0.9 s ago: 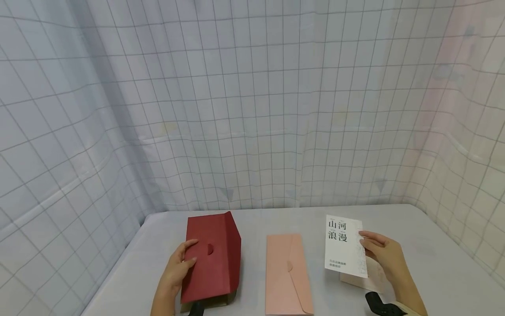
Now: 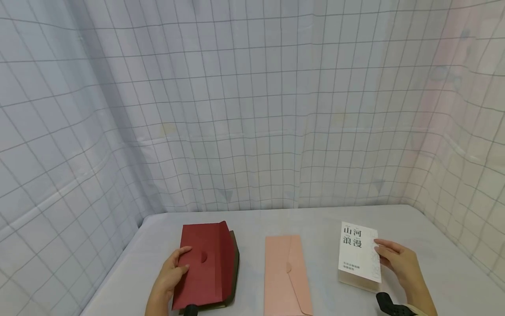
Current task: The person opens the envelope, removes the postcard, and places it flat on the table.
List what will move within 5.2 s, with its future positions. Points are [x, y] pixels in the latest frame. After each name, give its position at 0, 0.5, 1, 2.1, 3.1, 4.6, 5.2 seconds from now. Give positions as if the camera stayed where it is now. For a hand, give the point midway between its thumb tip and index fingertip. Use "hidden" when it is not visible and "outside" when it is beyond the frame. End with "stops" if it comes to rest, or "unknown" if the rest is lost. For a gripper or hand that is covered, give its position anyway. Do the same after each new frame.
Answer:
white postcard with large black characters: [359, 251] [362, 258] [359, 261] stops
left hand: [183, 255] [186, 258] [186, 259] [185, 260] [189, 255] [232, 249] [247, 257]
right hand: [363, 244] [364, 249] [364, 253] [368, 254] [375, 253] [345, 250] [336, 251]

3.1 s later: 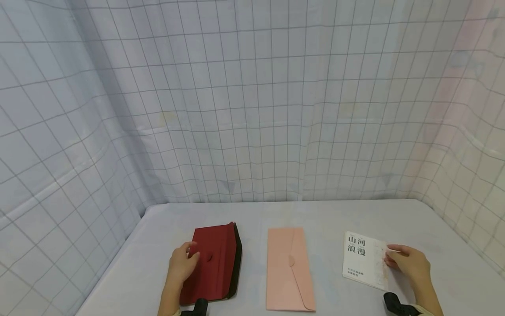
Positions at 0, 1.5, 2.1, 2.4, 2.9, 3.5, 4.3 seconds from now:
left hand: [190, 248] [235, 243] [249, 252] [254, 254] [257, 256] stops
right hand: [381, 249] [350, 246] [341, 246] [336, 246] [329, 247] [305, 253] [297, 258]

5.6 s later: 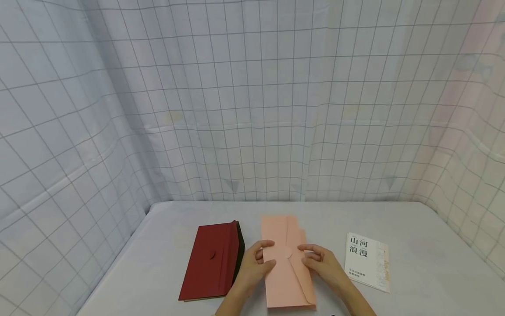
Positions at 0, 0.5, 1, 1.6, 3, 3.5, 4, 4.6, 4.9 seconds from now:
pink envelope: [285, 261] [284, 257] [284, 256] [282, 256] [282, 250] [283, 250] [283, 250] [287, 252] [287, 253]
left hand: [267, 251] [267, 247] [267, 247] [265, 245] [260, 243] [259, 241] [259, 242] [262, 244] [263, 244]
right hand: [291, 252] [286, 250] [283, 252] [284, 248] [298, 232] [300, 233] [299, 237] stops

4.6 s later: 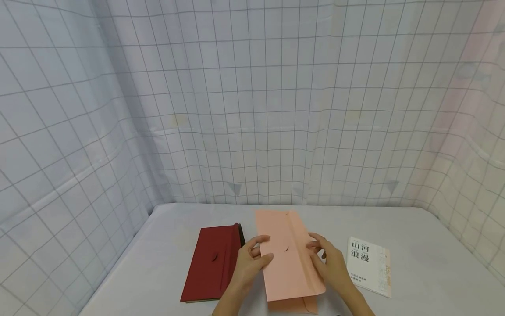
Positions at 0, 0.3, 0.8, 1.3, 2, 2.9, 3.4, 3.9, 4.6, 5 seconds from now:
pink envelope: [288, 255] [288, 255] [291, 256] [293, 256] [299, 260] [300, 262] [301, 262] [299, 261] [293, 258] [293, 258]
left hand: [264, 246] [265, 246] [268, 247] [270, 247] [276, 252] [277, 253] [277, 254] [275, 253] [268, 247] [268, 248]

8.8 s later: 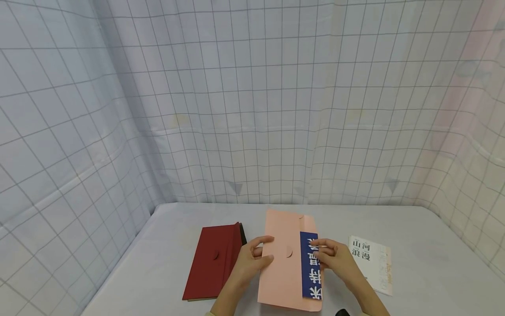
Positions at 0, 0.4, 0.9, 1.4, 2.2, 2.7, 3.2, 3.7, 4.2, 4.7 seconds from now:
pink envelope: [290, 259] [290, 258] [288, 258] [287, 257] [287, 257] [286, 257] [285, 257] [283, 256] [279, 255] [273, 254]
blue postcard with white characters: [311, 265] [310, 265] [311, 264] [311, 263] [311, 263] [311, 262] [311, 261] [310, 259] [311, 258] [315, 254]
left hand: [266, 247] [265, 247] [264, 246] [263, 245] [262, 245] [262, 245] [261, 244] [257, 243] [253, 241] [247, 240]
right hand: [304, 248] [304, 248] [306, 247] [307, 245] [308, 246] [308, 246] [310, 244] [313, 243] [316, 242] [321, 239]

